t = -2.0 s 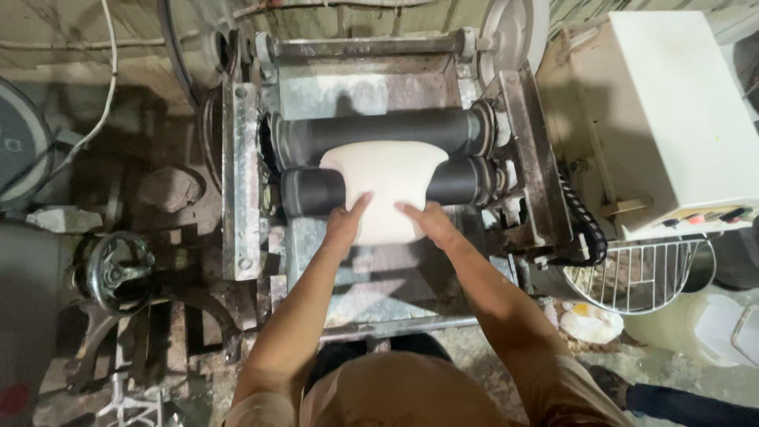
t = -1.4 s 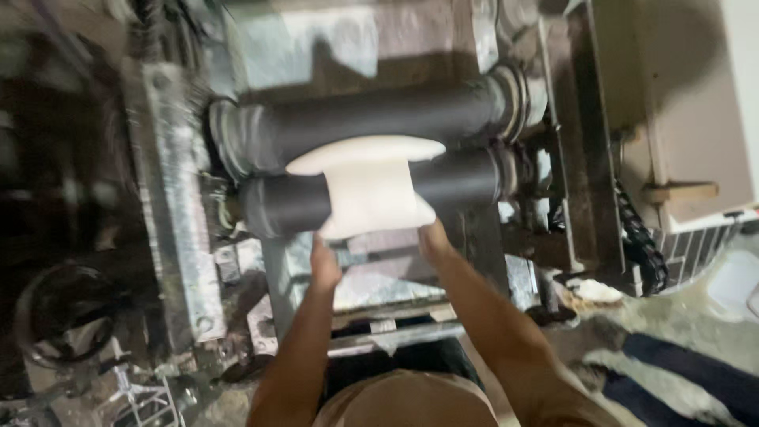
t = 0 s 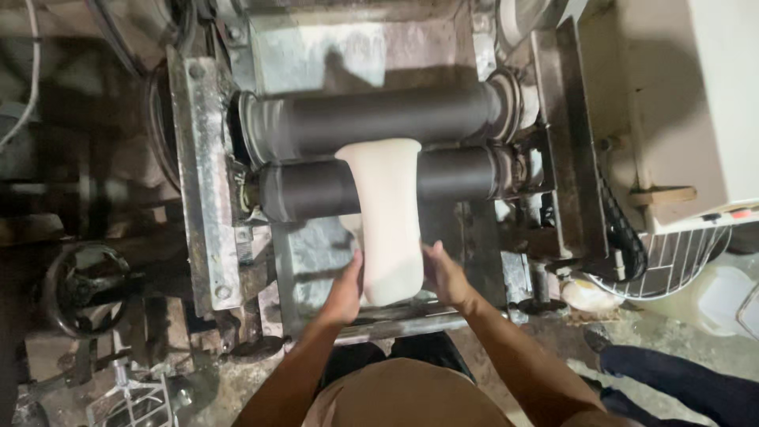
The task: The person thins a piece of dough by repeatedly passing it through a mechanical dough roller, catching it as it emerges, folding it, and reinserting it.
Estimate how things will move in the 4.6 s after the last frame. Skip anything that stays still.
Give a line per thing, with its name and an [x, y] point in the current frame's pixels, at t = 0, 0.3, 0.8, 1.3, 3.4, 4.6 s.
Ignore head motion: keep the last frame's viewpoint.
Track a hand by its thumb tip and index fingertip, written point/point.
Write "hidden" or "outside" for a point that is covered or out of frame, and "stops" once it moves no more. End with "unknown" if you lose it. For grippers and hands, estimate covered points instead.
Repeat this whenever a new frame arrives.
piece of white dough: [387, 221] [390, 208] [384, 194] [389, 195] [387, 184] [397, 168]
left hand: [353, 250]/[375, 247] [338, 214]/[340, 211] [349, 232]/[354, 231] [370, 244]/[328, 218] [350, 214]/[352, 196] [361, 186]/[358, 184]
right hand: [432, 238]/[405, 238] [420, 203]/[407, 200] [426, 214]/[403, 216] [434, 247]/[452, 214] [416, 188]/[406, 175] [418, 201]/[407, 198]

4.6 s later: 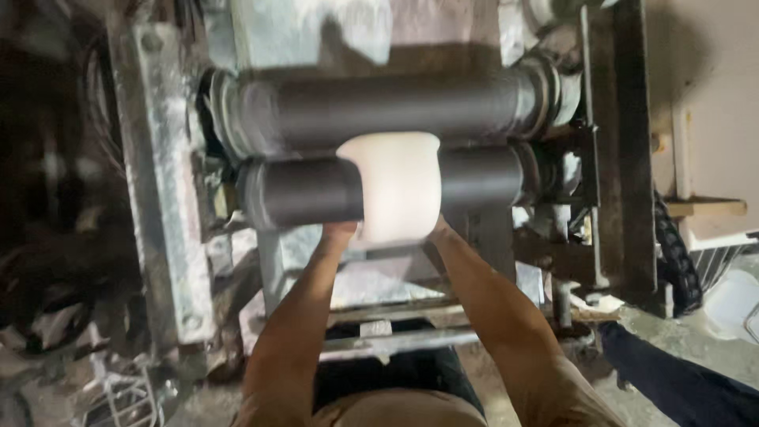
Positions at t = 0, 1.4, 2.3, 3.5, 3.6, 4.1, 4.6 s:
piece of white dough: [397, 190] [392, 198] [395, 216] [396, 205] [392, 210] [403, 232] [392, 203]
left hand: [360, 209]/[356, 205] [376, 230]/[348, 213] [390, 221]/[379, 203] [367, 240]/[354, 225] [362, 259]/[362, 249] [377, 232]/[364, 205] [392, 264]/[362, 223]
right hand: [418, 224]/[407, 219] [431, 218]/[427, 213] [406, 210]/[398, 207] [426, 231]/[411, 226] [436, 246]/[413, 244] [433, 239]/[437, 208] [413, 255]/[416, 223]

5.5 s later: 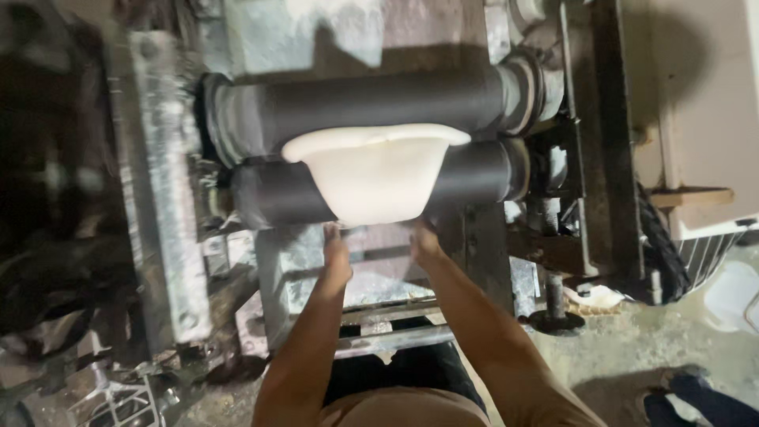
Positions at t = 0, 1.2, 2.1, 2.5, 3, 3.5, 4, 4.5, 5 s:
piece of white dough: [376, 172] [381, 232] [385, 230] [378, 164] [378, 163] [372, 168] [376, 191] [383, 221] [387, 168]
left hand: [338, 227]/[334, 218] [352, 255]/[372, 257] [348, 237]/[309, 200] [367, 230]/[349, 195] [375, 196]/[340, 187] [326, 224]/[313, 217] [366, 210]/[362, 194] [355, 256]/[371, 259] [357, 217]/[361, 210]
right hand: [409, 213]/[408, 203] [410, 247]/[389, 250] [455, 228]/[470, 201] [395, 220]/[397, 185] [392, 185]/[409, 179] [426, 213]/[410, 213] [402, 205]/[403, 194] [434, 241]/[402, 236] [418, 177]/[404, 174]

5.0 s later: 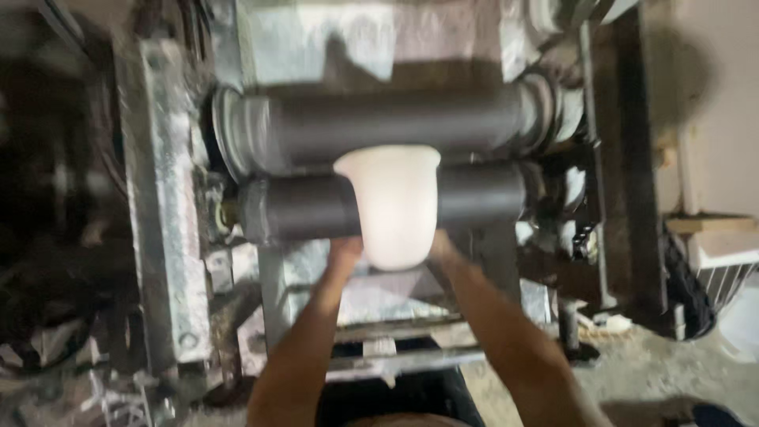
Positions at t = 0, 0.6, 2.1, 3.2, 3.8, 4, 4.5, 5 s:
piece of white dough: [395, 205] [398, 248] [393, 213] [395, 255] [387, 247] [391, 279] [387, 216] [390, 203]
left hand: [364, 254]/[369, 247] [373, 275]/[336, 238] [358, 233]/[363, 226] [359, 274]/[367, 276] [355, 289]/[364, 287] [383, 278]/[364, 271] [380, 288]/[354, 246] [373, 235]/[339, 222]
right hand: [426, 216]/[412, 212] [444, 234]/[476, 207] [421, 214]/[408, 212] [449, 270]/[425, 269] [428, 279]/[401, 283] [412, 279]/[422, 268] [414, 285]/[428, 230] [418, 230]/[436, 212]

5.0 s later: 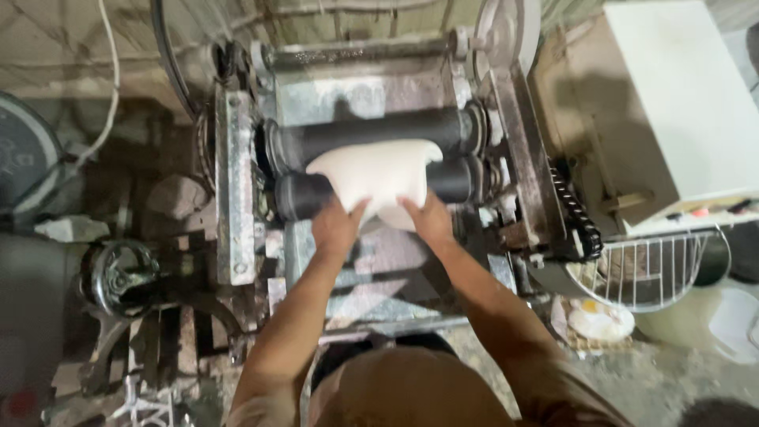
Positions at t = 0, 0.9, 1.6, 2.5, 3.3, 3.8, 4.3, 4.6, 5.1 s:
piece of white dough: [378, 179] [385, 218] [394, 213] [398, 190] [383, 192] [382, 174] [387, 199] [383, 212] [396, 204]
left hand: [366, 200]/[341, 195] [367, 224]/[361, 217] [373, 224]/[366, 224] [375, 197]/[375, 198] [375, 248]/[364, 224] [369, 190]/[349, 187] [336, 239]/[337, 233] [357, 215]/[367, 214] [379, 212]/[379, 210]
right hand: [401, 200]/[415, 188] [410, 206]/[395, 208] [400, 210]/[386, 213] [422, 200]/[408, 200] [405, 249]/[405, 218] [410, 180]/[409, 188] [439, 224]/[428, 222] [415, 214]/[405, 212] [405, 210]/[397, 208]

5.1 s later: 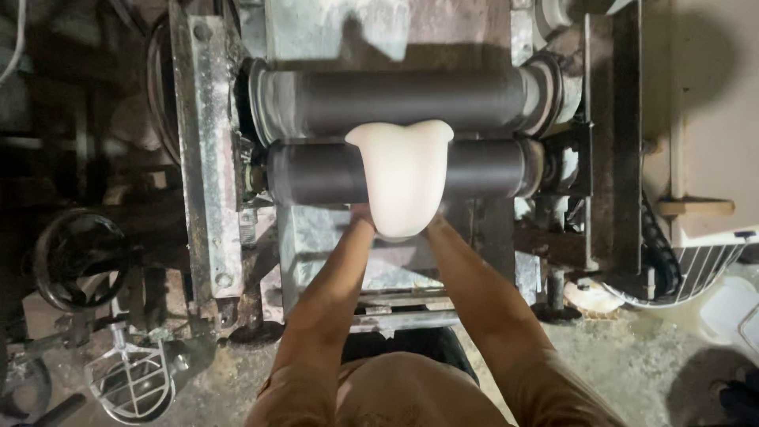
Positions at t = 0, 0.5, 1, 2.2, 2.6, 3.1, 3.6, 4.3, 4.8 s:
piece of white dough: [403, 177] [397, 200] [397, 193] [366, 166] [392, 175] [392, 184] [405, 196] [402, 218] [405, 181]
left hand: [383, 185]/[382, 181] [368, 237]/[376, 237] [360, 182]/[357, 173] [368, 229]/[362, 206] [371, 205]/[352, 199] [336, 215]/[346, 212] [384, 194]/[384, 194] [367, 251]/[382, 251] [368, 206]/[364, 194]
right hand: [414, 187]/[404, 180] [428, 233]/[407, 228] [450, 168]/[428, 166] [397, 232]/[396, 209] [429, 206]/[429, 196] [438, 193]/[420, 188] [413, 187]/[396, 186] [434, 245]/[408, 244] [435, 200]/[414, 200]

